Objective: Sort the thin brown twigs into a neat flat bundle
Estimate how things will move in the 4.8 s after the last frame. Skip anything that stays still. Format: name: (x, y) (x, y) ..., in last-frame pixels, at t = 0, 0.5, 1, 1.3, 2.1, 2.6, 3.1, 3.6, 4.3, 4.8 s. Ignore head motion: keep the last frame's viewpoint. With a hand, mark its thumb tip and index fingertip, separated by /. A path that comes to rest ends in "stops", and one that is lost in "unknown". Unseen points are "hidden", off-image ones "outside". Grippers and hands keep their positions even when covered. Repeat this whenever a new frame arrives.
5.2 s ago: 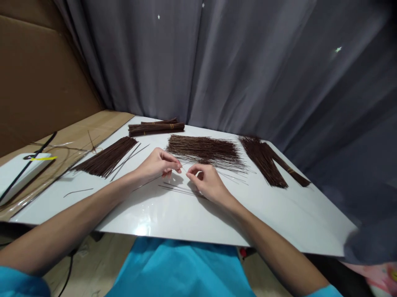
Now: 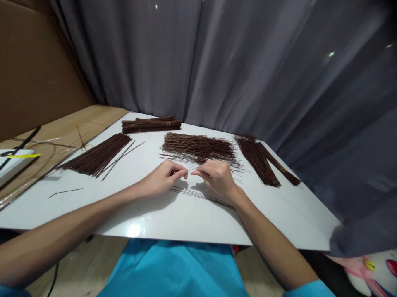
thin brown twig: (189, 172) (188, 171) (186, 170) (185, 173) (186, 175) (185, 174) (185, 176) (186, 164) hidden hidden
right hand: (193, 173)/(198, 174) (191, 172)/(197, 174) (186, 173)/(187, 169) (186, 174)/(192, 174) (188, 176)/(194, 177) (186, 175)/(187, 171) (186, 179)/(183, 180) (199, 167)/(198, 172) (190, 185)/(193, 185) (197, 185)/(196, 190)

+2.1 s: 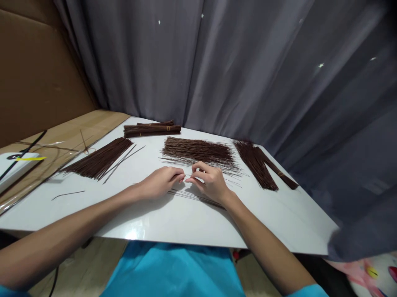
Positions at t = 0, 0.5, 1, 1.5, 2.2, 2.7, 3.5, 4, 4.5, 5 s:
thin brown twig: (185, 177) (185, 177) (184, 178) (185, 167) hidden hidden hidden hidden hidden hidden
thin brown twig: hidden hidden hidden hidden (190, 193) (193, 189) (189, 187) (198, 179) (199, 199) (199, 201)
thin brown twig: hidden hidden hidden hidden hidden hidden (120, 160) (124, 156) (151, 176) (156, 176)
left hand: (184, 177)/(177, 185) (185, 176)/(178, 185) (181, 179)/(175, 187) (173, 161)/(171, 167) (134, 154)/(129, 153) unknown
right hand: (187, 179)/(193, 180) (186, 178)/(187, 174) (185, 182)/(182, 182) (198, 170)/(198, 175) (189, 187)/(192, 188) (196, 188)/(195, 193) (188, 183)/(181, 181) (190, 173)/(185, 174) (185, 171)/(182, 170) (185, 171)/(183, 171)

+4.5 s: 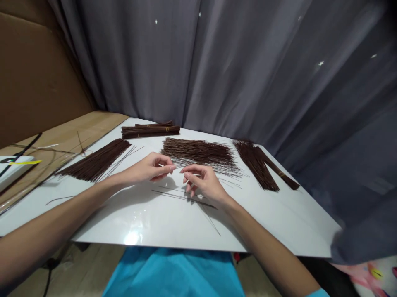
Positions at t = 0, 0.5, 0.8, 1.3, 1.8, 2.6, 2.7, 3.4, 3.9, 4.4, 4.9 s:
thin brown twig: (198, 202) (198, 204) (196, 205) (197, 205) (195, 207) (194, 208) (194, 208) (180, 180) (180, 173) (182, 185) (179, 178)
left hand: (178, 168)/(171, 175) (178, 169)/(181, 173) (179, 170)/(182, 171) (181, 169)/(181, 173) (182, 171)/(180, 175) (180, 173)/(177, 178) (180, 173)/(177, 179) (178, 190)/(174, 198) (179, 170)/(177, 176) (180, 197)/(180, 200) (175, 182)/(177, 188)
right hand: (184, 173)/(181, 172) (183, 173)/(181, 173) (181, 174)/(179, 174) (181, 175)/(179, 175) (179, 176)/(179, 177) (178, 176)/(178, 178) (178, 176)/(178, 177) (186, 180)/(181, 183) (184, 179)/(179, 181) (188, 187)/(183, 193) (183, 178)/(185, 183)

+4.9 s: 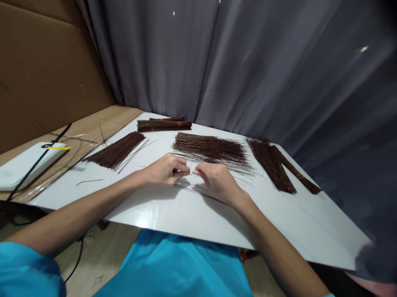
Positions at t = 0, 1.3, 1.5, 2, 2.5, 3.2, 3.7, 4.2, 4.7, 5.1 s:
thin brown twig: (191, 171) (194, 163) (192, 165) (194, 165) (195, 167) (194, 166) (195, 166) (196, 167) (196, 168) (193, 174)
left hand: (188, 175)/(189, 181) (193, 161)/(192, 162) (192, 162)/(191, 169) (193, 164)/(188, 175) (194, 165)/(189, 176) (193, 164)/(190, 174) (192, 163)/(188, 173) (195, 168)/(189, 177) (195, 169)/(190, 177) (197, 177)/(190, 186)
right hand: (195, 172)/(197, 177) (196, 167)/(192, 172) (195, 169)/(192, 175) (201, 169)/(197, 172) (199, 168)/(199, 171) (198, 168)/(199, 172) (198, 167)/(199, 170) (199, 167)/(202, 170) (199, 173)/(202, 154) (197, 175)/(195, 176)

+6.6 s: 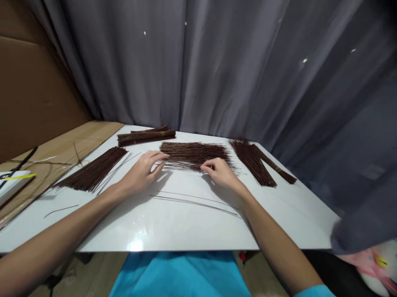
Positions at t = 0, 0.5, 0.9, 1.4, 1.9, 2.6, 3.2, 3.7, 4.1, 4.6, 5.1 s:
thin brown twig: (194, 196) (194, 196) (189, 191) (190, 183) (196, 179) (198, 207) (195, 212) (191, 210) (194, 210) (194, 211) (193, 207)
thin brown twig: hidden hidden (117, 173) (116, 169) (125, 172) (143, 176) (145, 185) (144, 183) stops
left hand: (165, 164)/(171, 159) (147, 163)/(147, 161) (129, 159)/(125, 155) (121, 158)/(124, 156) unknown
right hand: (203, 167)/(201, 171) (188, 183)/(190, 182) (192, 188)/(191, 193) (197, 182)/(191, 184) (193, 176)/(190, 181) (181, 176)/(182, 178) (176, 179)/(177, 180) (177, 178)/(176, 175) (176, 179)/(174, 176) stops

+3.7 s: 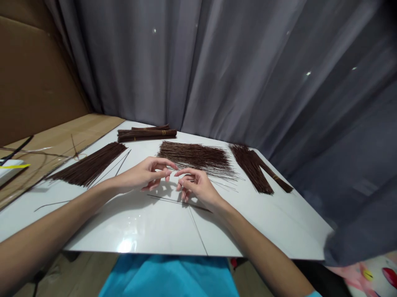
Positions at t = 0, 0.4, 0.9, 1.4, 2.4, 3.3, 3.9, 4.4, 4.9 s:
left hand: (174, 171)/(178, 169) (174, 171)/(174, 174) (174, 171)/(173, 175) (175, 172)/(172, 179) (174, 174)/(172, 181) (174, 171)/(170, 180) stops
right hand: (178, 179)/(176, 175) (176, 180)/(174, 176) (175, 182)/(173, 178) (175, 182)/(172, 178) (174, 184)/(172, 181) (173, 182)/(171, 184) (173, 182)/(170, 184) (173, 182)/(171, 184) (174, 181)/(173, 181)

